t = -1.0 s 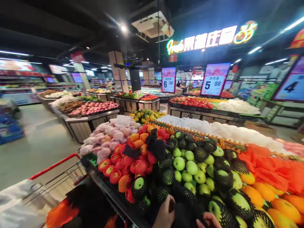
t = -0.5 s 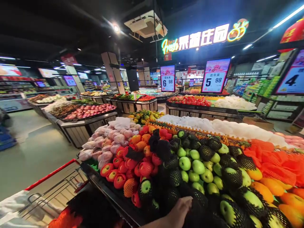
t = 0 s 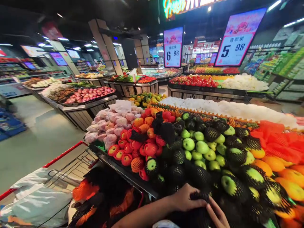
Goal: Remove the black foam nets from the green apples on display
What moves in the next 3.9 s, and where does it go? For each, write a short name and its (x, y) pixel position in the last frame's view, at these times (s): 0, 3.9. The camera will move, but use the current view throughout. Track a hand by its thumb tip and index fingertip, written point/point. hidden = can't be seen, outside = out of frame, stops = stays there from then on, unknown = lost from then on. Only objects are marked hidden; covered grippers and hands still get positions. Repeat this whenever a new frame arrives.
green apple in black foam net: (200, 199) (210, 194)

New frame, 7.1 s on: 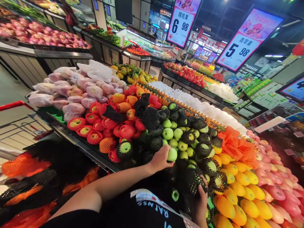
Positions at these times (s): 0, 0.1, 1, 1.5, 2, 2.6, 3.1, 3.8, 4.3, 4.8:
green apple in black foam net: (195, 181) (193, 174) stops
large green apple: (171, 154) (167, 158) (174, 161) (182, 173) (191, 187) (181, 189) (187, 173) (178, 175) (175, 175) (174, 182)
black foam net: (114, 115) (114, 115) (114, 115) (111, 113) (154, 137) (168, 185) (178, 194) (169, 188) (166, 187) (173, 192)
left hand: (174, 162)/(172, 149) (170, 166)/(167, 152) (174, 171)/(176, 156) (118, 116)/(110, 110) (145, 133)/(145, 135) (172, 169)/(167, 177) (179, 204)/(181, 202) (178, 179)/(176, 168) (173, 172)/(171, 167) (175, 178)/(176, 172)
right hand: (198, 185)/(192, 178) (195, 173)/(198, 167) (170, 164)/(173, 152) unknown

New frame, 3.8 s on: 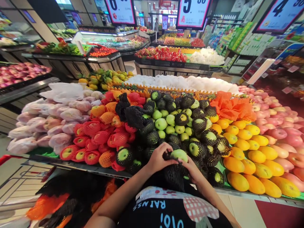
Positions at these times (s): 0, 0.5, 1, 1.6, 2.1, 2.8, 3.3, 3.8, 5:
large green apple: (179, 158) (176, 159) (177, 165) (173, 158) (177, 167) (178, 168) (182, 168) (181, 166) (177, 164)
black foam net: (175, 172) (173, 172) (180, 174) (172, 158) (176, 166) (178, 168) (178, 169) (177, 167) (172, 166)
left hand: (178, 162)/(174, 153) (173, 157)/(172, 153) (176, 162)/(178, 156) unknown
right hand: (178, 159)/(175, 154) (175, 172)/(179, 151) (179, 159)/(182, 160) (183, 161)/(185, 161) (183, 153)/(183, 159) (181, 179)/(180, 157) (185, 170)/(180, 157) (183, 167)/(179, 158) (172, 176)/(173, 157)

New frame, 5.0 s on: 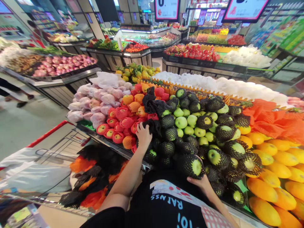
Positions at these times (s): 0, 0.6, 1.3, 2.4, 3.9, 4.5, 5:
large green apple: (194, 167) (175, 147) (161, 132) hidden hidden hidden hidden
black foam net: (190, 167) (173, 147) (159, 133) hidden hidden hidden hidden
green apple: hidden hidden hidden (200, 131) (182, 161) (183, 159) (183, 158)
black foam net: (148, 125) (146, 122) (132, 124) (147, 115) (156, 129) (166, 157) (177, 162)
left hand: (151, 133)/(149, 126) (150, 128)/(147, 124) (129, 128)/(127, 127) (149, 123)/(152, 118) (155, 131)/(154, 128) (170, 158)/(173, 150) (183, 160)/(181, 157)
right hand: (187, 176)/(190, 158) (171, 154)/(179, 138) (158, 136)/(155, 127) (200, 132)/(199, 129) (180, 171)/(183, 154) (182, 168)/(180, 152) (187, 164)/(184, 151)

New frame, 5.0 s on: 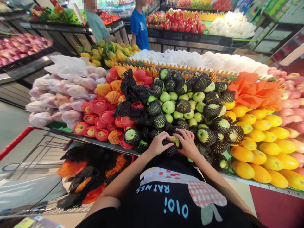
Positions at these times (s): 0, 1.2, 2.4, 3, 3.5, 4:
green apple: (174, 142) (174, 144) (179, 150) (181, 149) (180, 149) (178, 148)
black foam net: (169, 147) (173, 155) (178, 152) (179, 151) (177, 150) (175, 150)
left hand: (174, 144)/(172, 142) (173, 147)/(172, 139) (172, 142)/(171, 146) (172, 139)/(173, 140) (178, 160)/(177, 139) (178, 159)/(174, 138)
right hand: (179, 146)/(174, 135) (181, 151)/(183, 152) (175, 155)/(178, 142) (181, 151)/(184, 137) (187, 154)/(181, 139) (176, 160)/(179, 139)

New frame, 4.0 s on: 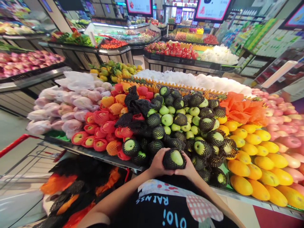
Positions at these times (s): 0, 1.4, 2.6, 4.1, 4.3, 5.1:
green apple: (175, 159) (179, 85) (196, 86) stops
black foam net: (173, 161) (179, 85) (196, 86) stops
left hand: (175, 171)/(172, 149) (165, 145)/(167, 135) (163, 143)/(166, 136) (168, 149)/(173, 143) (167, 153)/(172, 146) (160, 152)/(162, 145)
right hand: (174, 171)/(177, 151) (178, 94)/(186, 86) (179, 115)/(178, 108) (211, 105)/(224, 99) (212, 104)/(228, 98) (172, 126)/(165, 115)

